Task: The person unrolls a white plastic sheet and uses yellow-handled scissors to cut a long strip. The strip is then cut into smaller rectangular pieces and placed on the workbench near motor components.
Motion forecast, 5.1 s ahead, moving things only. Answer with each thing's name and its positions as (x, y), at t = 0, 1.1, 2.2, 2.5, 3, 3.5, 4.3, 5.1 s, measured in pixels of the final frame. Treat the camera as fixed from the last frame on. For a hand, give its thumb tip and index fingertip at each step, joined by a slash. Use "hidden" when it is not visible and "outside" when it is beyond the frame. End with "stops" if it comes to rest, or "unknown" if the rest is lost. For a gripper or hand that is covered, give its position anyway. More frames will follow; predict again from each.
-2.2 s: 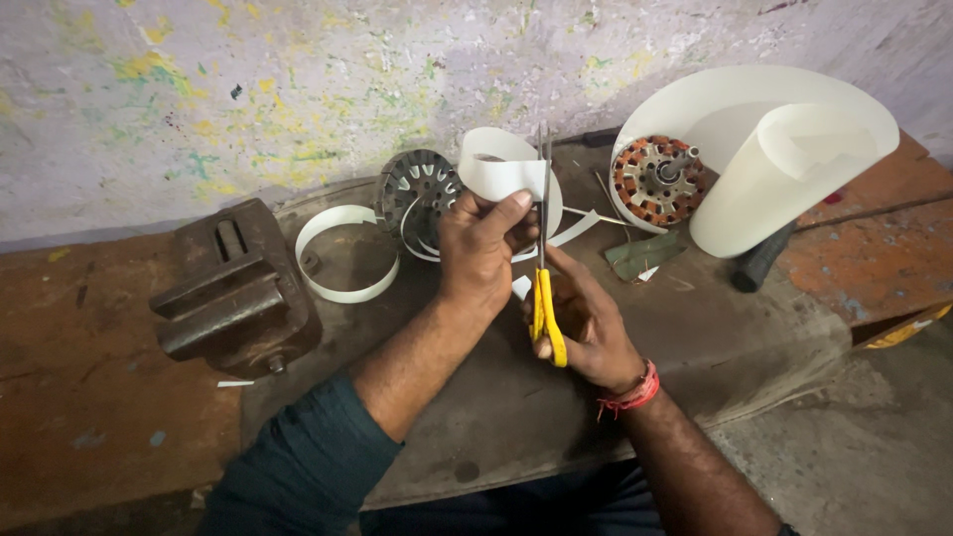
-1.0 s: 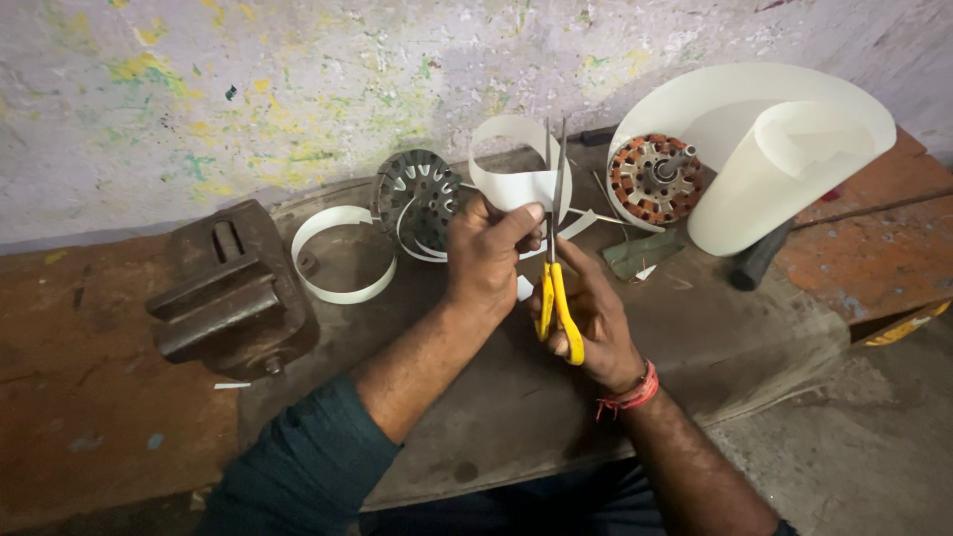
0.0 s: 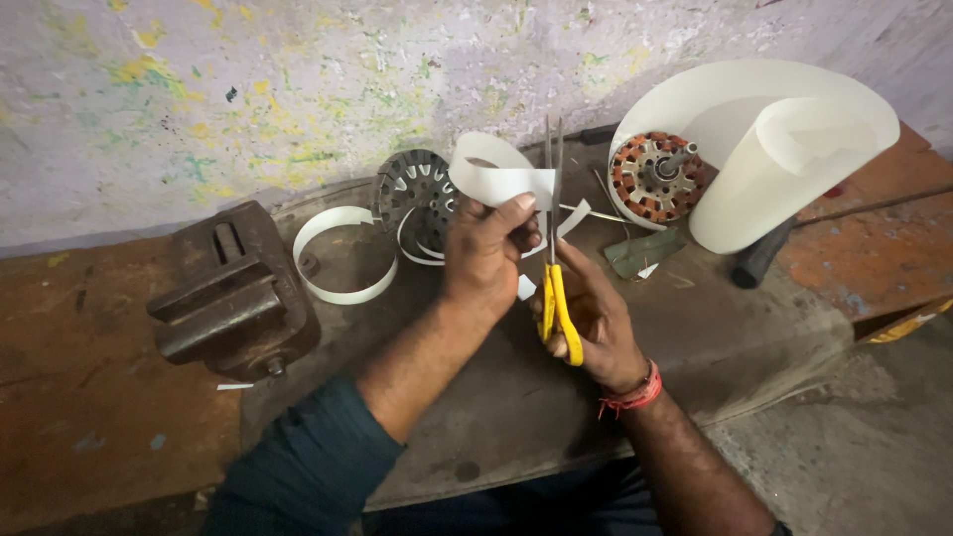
yellow-handled scissors: (552, 256) (563, 252) (586, 243) (587, 242) (553, 272) (554, 259) stops
wide curled white plastic strip: (499, 176) (506, 182) (523, 189) (506, 165) (544, 130) (562, 161) (570, 159) (560, 159)
left hand: (525, 202)/(520, 197) (535, 215)/(537, 209) (541, 221)/(548, 209) (519, 190)/(526, 173) (514, 126)/(515, 106) (534, 168)/(539, 143) (540, 170)/(537, 149) (522, 168)/(526, 142)
right hand: (548, 348)/(557, 239) (563, 342)/(568, 235) (582, 326)/(590, 229) (589, 327)/(590, 227) (571, 359)/(559, 263) (568, 337)/(557, 253) (551, 339)/(560, 250) (560, 333)/(562, 252)

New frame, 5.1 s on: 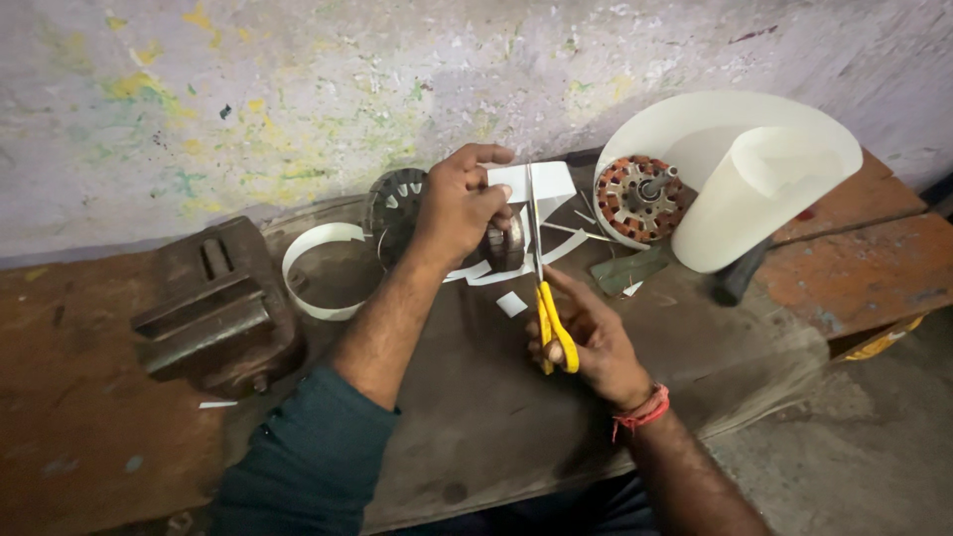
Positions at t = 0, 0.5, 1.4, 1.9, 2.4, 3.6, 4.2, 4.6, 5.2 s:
yellow-handled scissors: (541, 274) (543, 274) (568, 261) (562, 268) (530, 292) (532, 283) (533, 282) (531, 278) (529, 266)
wide curled white plastic strip: (542, 182) (514, 172) (542, 226) (503, 178) (502, 176) (527, 197) stops
slotted brown stator ring: (506, 238) (506, 238) (516, 228) (527, 240) stops
left hand: (506, 190)/(509, 165) (497, 176)/(494, 171) (551, 279)/(545, 267) (477, 171)/(473, 168) (472, 173)/(471, 150) (511, 203)/(506, 188) stops
right hand: (544, 349)/(545, 271) (548, 345)/(550, 271) (574, 312)/(573, 258) (570, 326)/(563, 265) (568, 347)/(532, 286) (533, 357)/(536, 278) (536, 355)/(537, 277) (546, 347)/(537, 270) (542, 334)/(533, 259)

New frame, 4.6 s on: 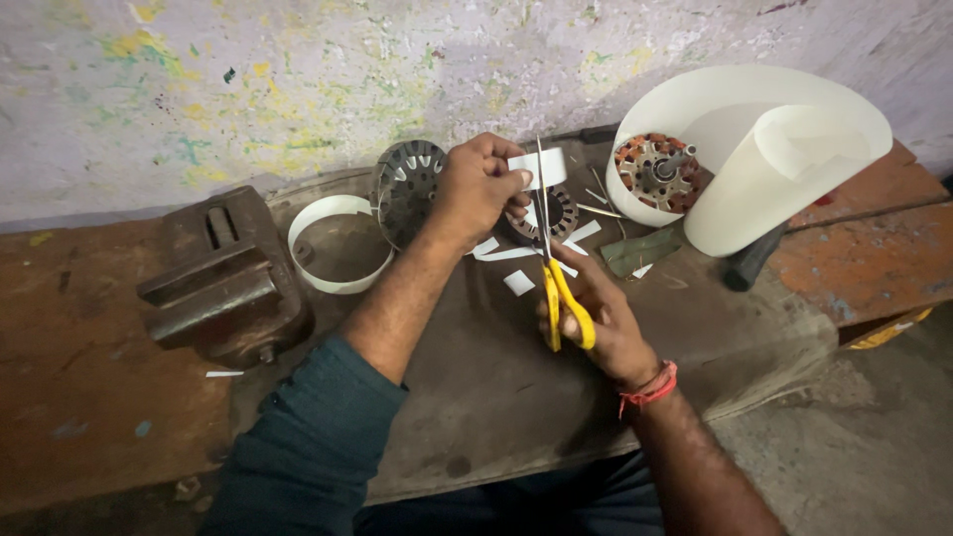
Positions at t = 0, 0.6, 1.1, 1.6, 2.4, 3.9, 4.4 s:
yellow-handled scissors: (548, 253) (546, 241) (550, 238) (554, 235) (562, 234) (620, 263) (620, 263)
small white plastic rectangle: hidden hidden hidden hidden hidden (571, 250) (565, 219)
left hand: (525, 175)/(521, 158) (527, 179)/(524, 162) (530, 182)/(526, 166) (538, 189)/(538, 171) (550, 194)/(548, 182) (542, 216)/(539, 205) (548, 218)/(542, 200)
right hand: (560, 324)/(553, 246) (557, 311)/(549, 235) (562, 308)/(549, 231) (562, 307)/(558, 230) (568, 307)/(565, 229) (547, 249)/(552, 206) (568, 231)/(573, 212)

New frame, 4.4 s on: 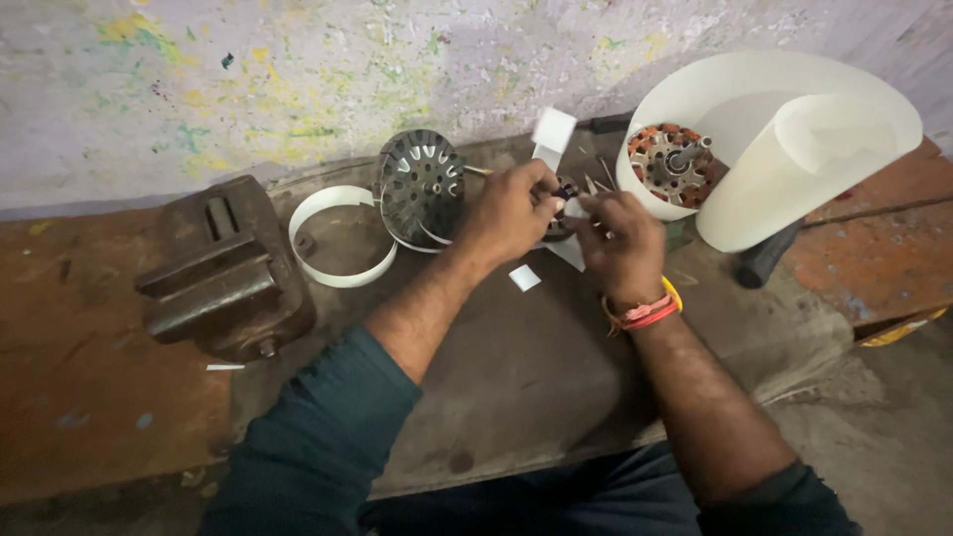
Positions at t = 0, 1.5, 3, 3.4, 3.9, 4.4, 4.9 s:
slotted brown stator ring: (557, 208) (523, 136) (522, 210) (521, 207) (522, 210) stops
small white plastic rectangle: (575, 208) (547, 253) (552, 233) (543, 235) (542, 230) hidden hidden
thin curled white plastic offcut: (407, 243) hidden (446, 193) (451, 189) (451, 192) (448, 190) (458, 196)
left hand: (557, 207)/(551, 189) (537, 141)/(516, 150) (526, 156)/(523, 173) (524, 155)/(526, 175) (524, 163)/(521, 184) (525, 160)/(522, 187) (532, 163)/(522, 197)
right hand: (578, 221)/(583, 201) (548, 271)/(550, 245) (549, 247)/(556, 228) (546, 249)/(556, 243) (542, 239)/(542, 215) (541, 240)/(541, 224) (535, 240)/(536, 220)

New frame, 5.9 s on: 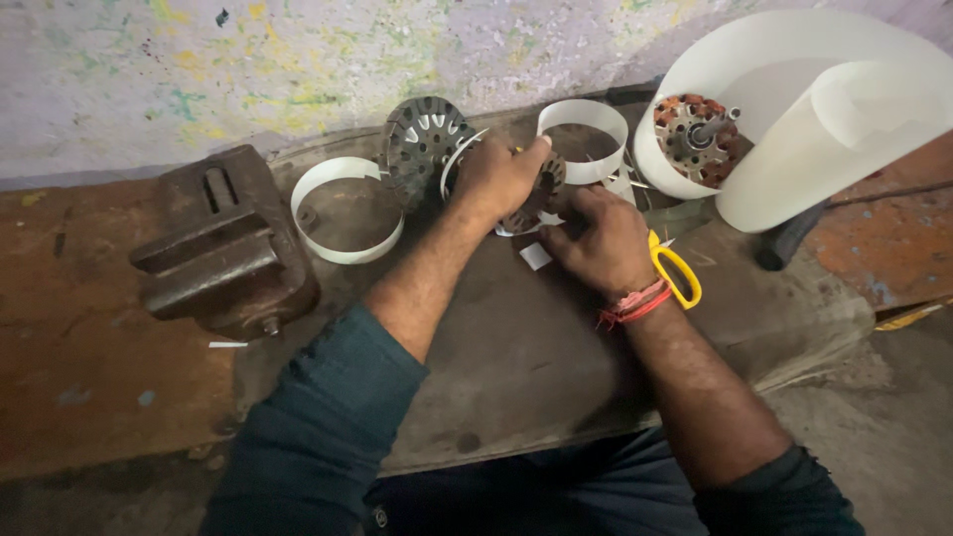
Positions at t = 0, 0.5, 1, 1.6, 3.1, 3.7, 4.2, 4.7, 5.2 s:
slotted brown stator ring: (535, 189) (536, 187) (536, 188) (536, 188) (550, 185) (522, 179) (515, 186) (507, 193) (507, 193)
small white plastic rectangle: (549, 219) (544, 218) hidden hidden hidden (594, 195) (577, 205) (523, 157) (549, 238)
thin curled white plastic offcut: (450, 164) (445, 165) (446, 166) (450, 167) (466, 153) (418, 232) stops
left hand: (545, 140)/(507, 143) (550, 142)/(509, 142) (549, 145)/(529, 169) (552, 146)/(531, 167) (568, 156)/(536, 172) (564, 171)/(555, 150) (544, 191)/(544, 171) (526, 153)/(523, 144) (545, 225)/(547, 222)
right hand: (544, 233)/(555, 206) (551, 230)/(557, 212) (548, 224)/(549, 211) (549, 223)/(550, 207) (548, 225)/(555, 212) (605, 201)/(615, 194) (583, 213)/(583, 189) (535, 258)/(562, 220) (600, 189)/(613, 180)

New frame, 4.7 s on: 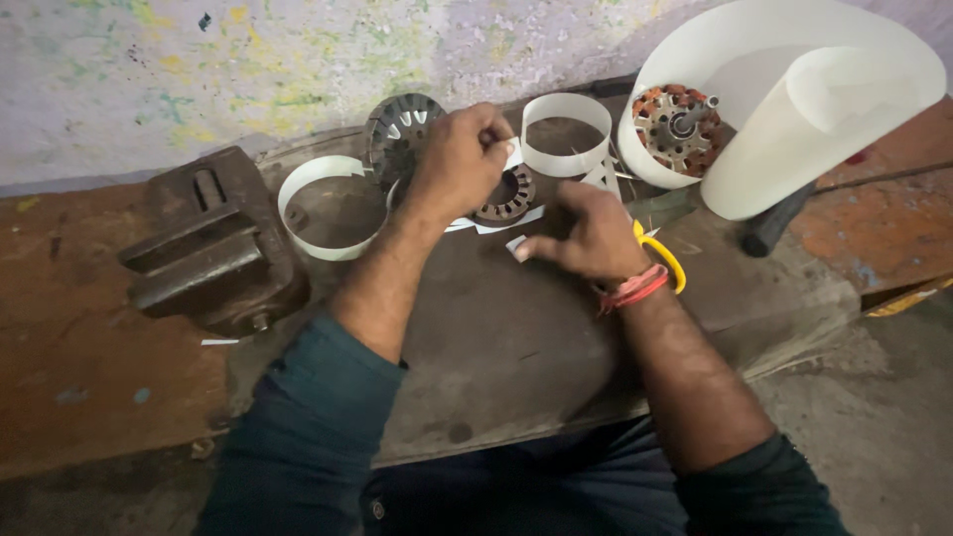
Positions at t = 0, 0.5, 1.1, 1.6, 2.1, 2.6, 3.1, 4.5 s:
yellow-handled scissors: (627, 225) (627, 225) (627, 225) (627, 225) (627, 225) (627, 225) (627, 225) (690, 303)
small white plastic rectangle: (511, 152) (539, 231) (545, 247) (550, 261) stops
left hand: (514, 148)/(511, 138) (535, 219)/(537, 215) (538, 243)/(537, 233) (547, 246)/(540, 238) (545, 243)/(543, 242) (544, 248)/(544, 247) (534, 253)/(541, 251) (538, 243)/(526, 241)
right hand: (526, 252)/(552, 213) (588, 182)/(600, 173) (558, 253)/(559, 231) (558, 259)/(555, 240) (560, 257)/(553, 237) (560, 260)/(553, 241) (561, 263)/(554, 245) (600, 262)/(598, 226)

